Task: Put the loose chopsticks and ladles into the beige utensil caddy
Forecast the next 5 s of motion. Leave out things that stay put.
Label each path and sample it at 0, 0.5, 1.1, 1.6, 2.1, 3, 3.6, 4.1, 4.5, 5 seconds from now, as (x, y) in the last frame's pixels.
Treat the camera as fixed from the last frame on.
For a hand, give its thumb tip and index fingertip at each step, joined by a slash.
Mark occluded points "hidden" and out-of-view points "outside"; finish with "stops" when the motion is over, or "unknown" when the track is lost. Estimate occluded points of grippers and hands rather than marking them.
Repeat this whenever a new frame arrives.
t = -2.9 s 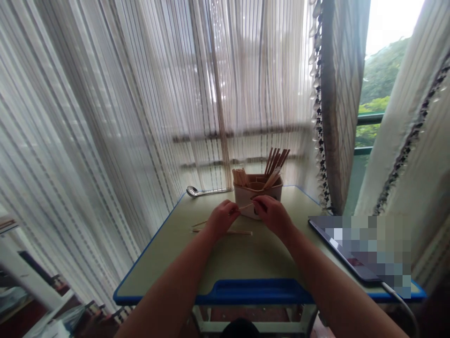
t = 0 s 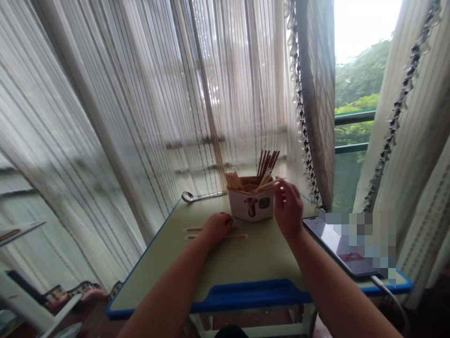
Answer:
wrapped light wooden chopsticks: (202, 229) (202, 229) (202, 229) (202, 229) (220, 222) (231, 216) (244, 207) (246, 204) (247, 204) (264, 193)
left hand: (231, 221)/(232, 225) (231, 221)/(232, 225) (232, 222)/(233, 226) (228, 226)/(231, 225) (232, 219)/(234, 220) (235, 215)/(235, 217) (230, 219)/(232, 221) (225, 221)/(231, 220) (226, 219)/(231, 214) (229, 219)/(231, 210)
right hand: (278, 189)/(275, 182) (265, 194)/(265, 195) (258, 199)/(256, 187) (257, 200)/(255, 195) (253, 203)/(250, 200) (247, 210)/(243, 210) (262, 201)/(257, 197) (258, 202)/(259, 194) (259, 203)/(263, 196) (278, 199)/(289, 190)

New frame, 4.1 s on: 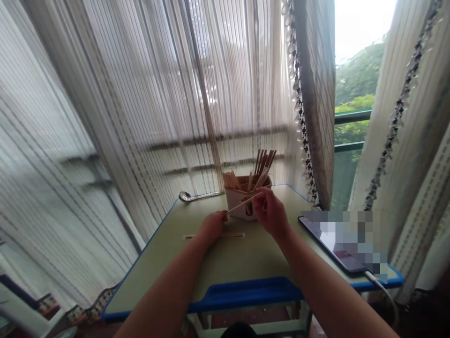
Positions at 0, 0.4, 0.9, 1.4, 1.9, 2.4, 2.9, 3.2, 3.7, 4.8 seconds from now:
wrapped light wooden chopsticks: (244, 203) (244, 203) (262, 192) (273, 188) (266, 186) (258, 179) hidden hidden hidden hidden
wrapped light wooden chopsticks: (219, 236) (219, 236) (219, 236) (219, 236) (219, 236) (219, 236) (214, 235) (215, 229) (226, 215) (282, 178)
left hand: (223, 220)/(228, 219) (224, 218)/(229, 213) (227, 218)/(229, 209) (227, 229)/(233, 224) (228, 231)/(233, 226) (231, 235)/(235, 228) (230, 238)/(231, 234) (228, 227)/(231, 227) (229, 213)/(230, 214) (230, 215)/(232, 213)
right hand: (255, 201)/(257, 193) (256, 202)/(260, 195) (275, 198)/(286, 189) (283, 193)/(294, 180) (273, 190)/(288, 171) (262, 181)/(267, 168) (253, 192)/(255, 178) (250, 203)/(245, 200) (240, 209)/(239, 206) (289, 181)/(286, 181)

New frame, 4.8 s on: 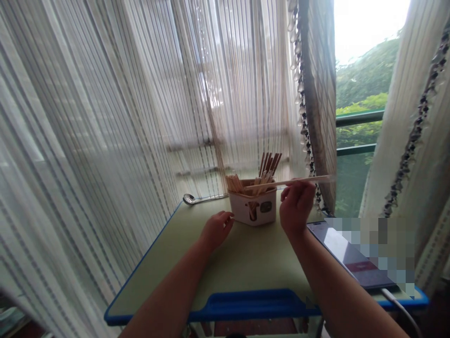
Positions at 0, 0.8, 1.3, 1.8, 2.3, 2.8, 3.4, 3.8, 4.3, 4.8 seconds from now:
beige utensil caddy: (253, 203) (253, 203) (253, 203) (250, 206) (249, 206) (252, 207) (254, 211) (254, 211) (254, 213) (256, 215)
wrapped light wooden chopsticks: (285, 183) (265, 181) hidden hidden hidden hidden hidden hidden hidden hidden
bunch of wrapped chopsticks: (266, 179) (266, 179) (264, 183) (260, 186) (258, 187) (264, 185) (268, 188) (265, 189) (264, 191) (276, 188)
left hand: (233, 219)/(235, 218) (234, 223)/(235, 226) (234, 224)/(234, 229) (231, 224)/(232, 228) (230, 225)/(231, 229) (231, 224)/(232, 227) (232, 228)/(233, 231) (233, 229)/(233, 232) (234, 229)/(234, 234) (238, 234)/(236, 230)
right hand: (294, 186)/(290, 185) (262, 191)/(263, 190) (253, 198)/(265, 188) (251, 196)/(262, 193) (249, 193)/(258, 188) (257, 191)/(260, 195) (260, 193)/(264, 198) (256, 195)/(263, 199) (255, 195)/(261, 200) (269, 188)/(271, 193)

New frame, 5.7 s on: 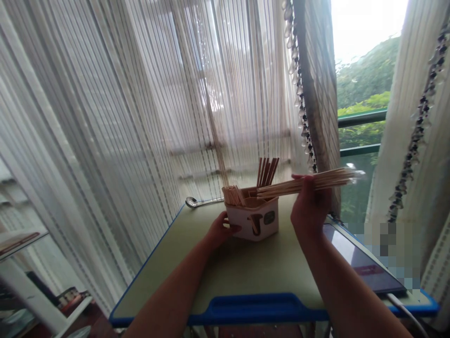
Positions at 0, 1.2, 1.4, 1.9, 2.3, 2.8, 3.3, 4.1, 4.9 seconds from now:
beige utensil caddy: (253, 215) (251, 213) (253, 214) (252, 214) (252, 215) (253, 215) (254, 216) (254, 215) (256, 206)
bunch of wrapped chopsticks: (308, 183) (280, 183) (268, 188) (272, 184) stops
wrapped light wooden chopsticks: hidden hidden hidden hidden (270, 191) (295, 186) (280, 191) (275, 189) hidden
right hand: (307, 178)/(299, 179) (272, 183)/(271, 186) (262, 189)/(267, 188) (245, 206)/(244, 201) (270, 191)/(268, 192) (290, 189)/(287, 190) (278, 191)/(275, 191) (264, 195)/(267, 189) (249, 213)/(250, 214)

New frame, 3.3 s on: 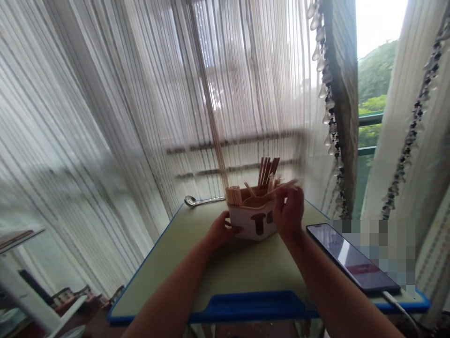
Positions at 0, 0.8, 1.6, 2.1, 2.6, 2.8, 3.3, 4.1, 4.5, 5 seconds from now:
beige utensil caddy: (254, 215) (254, 214) (255, 205) stops
perforated steel ladle: (207, 201) (207, 201) (207, 201) (207, 201) (207, 201) (207, 201) (210, 201) (218, 200) (220, 200) (218, 207)
left hand: (242, 229)/(235, 216) (242, 229)/(235, 215) (233, 223)/(232, 215) (216, 212)/(219, 217) (221, 212)/(217, 209) (221, 204)/(213, 199) (221, 205)/(216, 203) (218, 202)/(219, 202) (216, 197)/(216, 197) (217, 200)/(217, 199)
right hand: (279, 191)/(276, 190) (264, 194)/(267, 188) (250, 211)/(250, 212) (238, 222)/(239, 221) (240, 223)/(238, 221) (240, 224)/(240, 225) (235, 233)/(233, 230) (238, 227)/(232, 220) (240, 216)/(236, 209) (242, 213)/(243, 216)

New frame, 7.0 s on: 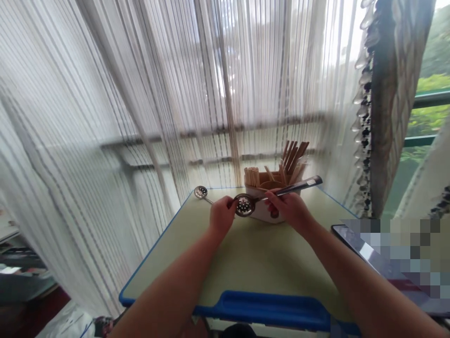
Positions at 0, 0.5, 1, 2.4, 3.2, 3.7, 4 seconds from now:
perforated steel ladle: (278, 193) (279, 210) (281, 220) (276, 246) stops
perforated steel ladle: (212, 202) (212, 202) (212, 202) (217, 209) (216, 205) (222, 200) (227, 202)
left hand: (237, 201)/(235, 205) (240, 213)/(238, 216) (240, 217)/(239, 219) (222, 213)/(227, 214) (223, 206)/(225, 206) (231, 201)/(232, 200) (236, 203)/(235, 203)
right hand: (267, 192)/(266, 197) (271, 198)/(269, 205) (299, 184)/(295, 197) (287, 222)/(294, 220) (280, 206)/(286, 215) (261, 215)/(273, 229) (258, 219)/(264, 226)

